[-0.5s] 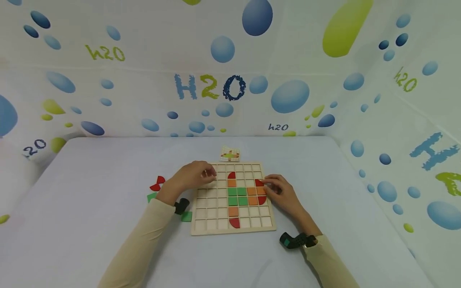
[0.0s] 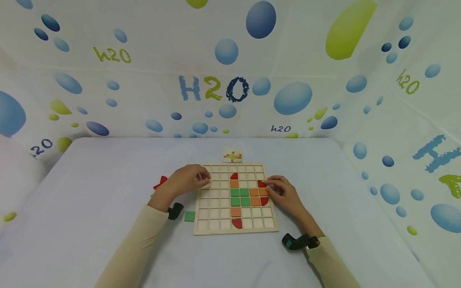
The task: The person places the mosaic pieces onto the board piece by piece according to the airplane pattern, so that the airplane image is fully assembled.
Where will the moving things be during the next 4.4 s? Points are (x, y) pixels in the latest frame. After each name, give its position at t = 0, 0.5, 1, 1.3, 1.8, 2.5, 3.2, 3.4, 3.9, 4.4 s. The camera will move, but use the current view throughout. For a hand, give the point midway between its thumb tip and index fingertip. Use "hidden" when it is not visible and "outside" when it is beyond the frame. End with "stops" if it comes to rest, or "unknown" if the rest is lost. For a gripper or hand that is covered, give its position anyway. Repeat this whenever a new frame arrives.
green square mosaic tile: (174, 186) (174, 186) (174, 186) (174, 186) (175, 187) (184, 188) (197, 189) (202, 190) (209, 191) (220, 196)
left hand: (203, 182) (189, 183) (177, 187) (173, 187) (173, 189) (181, 189) (195, 192) (200, 192) (207, 193) (217, 197)

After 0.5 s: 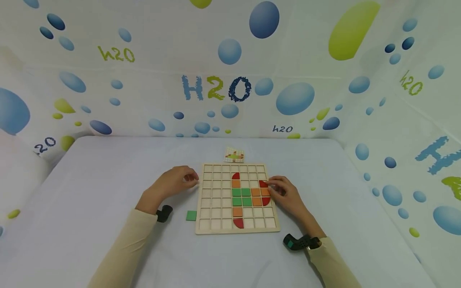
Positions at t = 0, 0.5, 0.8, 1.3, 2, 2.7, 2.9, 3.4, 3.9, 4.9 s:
green square mosaic tile: (176, 185) (176, 185) (176, 185) (177, 186) (186, 187) (199, 188) (204, 189) (211, 190) (222, 195) (226, 200)
left hand: (191, 182) (179, 186) (175, 186) (175, 188) (183, 188) (197, 191) (202, 192) (209, 192) (219, 197) (221, 202)

